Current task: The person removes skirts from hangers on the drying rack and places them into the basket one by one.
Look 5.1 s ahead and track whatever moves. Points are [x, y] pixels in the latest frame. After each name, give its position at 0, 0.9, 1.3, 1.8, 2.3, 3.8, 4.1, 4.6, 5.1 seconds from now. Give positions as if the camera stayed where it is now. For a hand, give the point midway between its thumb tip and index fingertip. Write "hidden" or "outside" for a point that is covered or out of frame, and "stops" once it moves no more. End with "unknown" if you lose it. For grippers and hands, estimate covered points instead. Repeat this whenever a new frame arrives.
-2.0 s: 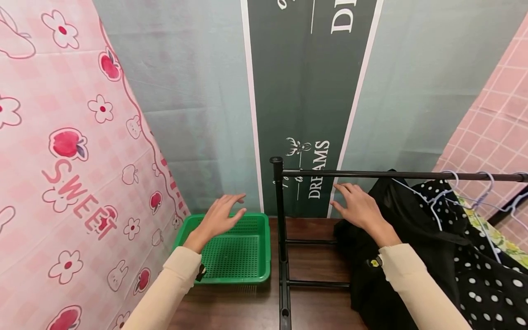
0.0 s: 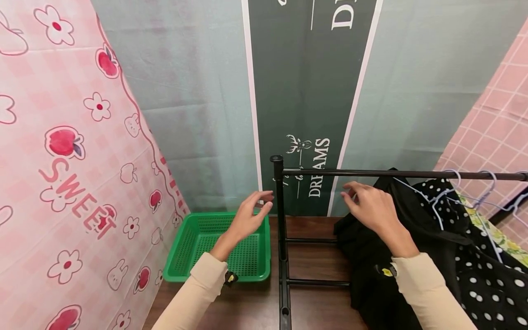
black pleated skirt: [396, 257] [396, 257] [396, 257] [396, 257] [396, 257] [396, 257] [396, 257] [398, 246] [397, 246]
left hand: [278, 199] [290, 198] stops
right hand: [351, 193] [367, 194] [381, 194] [397, 196] [417, 195] [445, 207] [450, 205] [446, 207] [445, 207]

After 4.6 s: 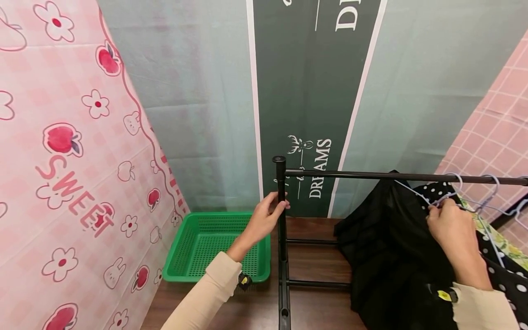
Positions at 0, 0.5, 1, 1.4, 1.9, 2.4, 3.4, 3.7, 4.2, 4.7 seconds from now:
black pleated skirt: [402, 254] [401, 253] [400, 254] [397, 254] [396, 249] [394, 250] [393, 247] [392, 247] [388, 244] [379, 239]
lavender wire hanger: [437, 202] [436, 201] [434, 201] [431, 200] [430, 194] [428, 193] [423, 190] [423, 189] [418, 188] [408, 184]
right hand: [449, 212] [448, 211] [443, 211] [440, 208] [441, 202] [439, 202] [433, 198] [435, 197] [431, 196] [421, 193]

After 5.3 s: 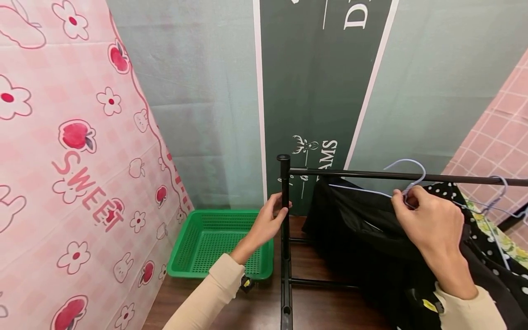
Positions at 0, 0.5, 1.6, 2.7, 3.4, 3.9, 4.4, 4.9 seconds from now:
black pleated skirt: [383, 249] [378, 249] [373, 250] [369, 255] [358, 251] [346, 255] [339, 253] [331, 249]
lavender wire hanger: [405, 192] [400, 191] [401, 193] [391, 198] [381, 196] [368, 197] [358, 193] [350, 189]
left hand: [294, 202] [290, 201] [289, 202] [300, 210] [293, 206] [282, 205] [273, 202] [265, 200]
right hand: [415, 200] [411, 198] [413, 201] [400, 206] [386, 204] [371, 203] [364, 199] [356, 197]

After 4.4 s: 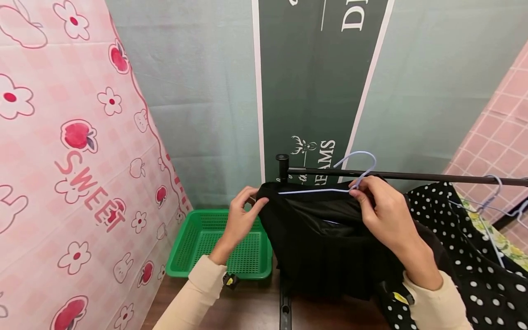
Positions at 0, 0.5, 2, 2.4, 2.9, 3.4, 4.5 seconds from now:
black pleated skirt: [338, 246] [331, 241] [306, 234] [295, 231] [285, 230] [275, 229] [256, 231]
lavender wire hanger: [356, 186] [347, 182] [321, 172] [314, 171] [304, 171] [293, 170] [273, 175]
left hand: [272, 198] [264, 196] [241, 187] [234, 183] [226, 182] [218, 179] [198, 177]
right hand: [361, 192] [354, 189] [326, 178] [317, 176] [307, 179] [297, 178] [275, 184]

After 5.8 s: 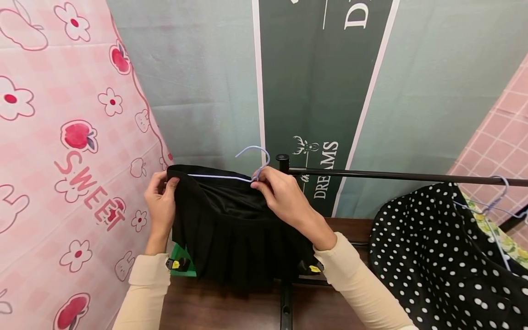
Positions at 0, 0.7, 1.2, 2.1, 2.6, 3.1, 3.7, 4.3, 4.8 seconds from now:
black pleated skirt: [239, 231] [228, 232] [223, 231] [223, 222] [222, 221] [221, 220] [225, 224] [231, 232] [236, 236]
lavender wire hanger: [256, 176] [245, 177] [239, 175] [242, 167] [242, 167] [251, 162] [251, 166] stops
left hand: [177, 174] [165, 175] [157, 174] [155, 163] [155, 163] [152, 167] [161, 170] [173, 170] [181, 176]
right hand: [258, 186] [246, 187] [241, 184] [241, 172] [241, 173] [249, 165] [249, 167] stops

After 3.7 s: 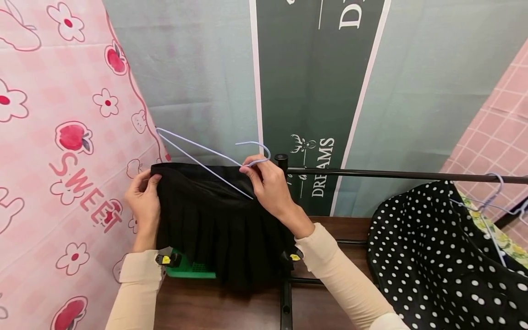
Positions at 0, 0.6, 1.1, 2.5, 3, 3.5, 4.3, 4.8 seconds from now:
black pleated skirt: [223, 225] [229, 232] [233, 236] [239, 246] [244, 250] [250, 253] [253, 249] [255, 248]
lavender wire hanger: [248, 166] [246, 169] [248, 169] [249, 172] [248, 175] [250, 177] [257, 184] [264, 185]
left hand: [158, 170] [170, 171] [178, 177] [219, 214] [225, 226] [239, 245] [257, 262] [256, 264]
right hand: [246, 167] [245, 172] [245, 171] [247, 174] [247, 176] [248, 180] [256, 189] [266, 191]

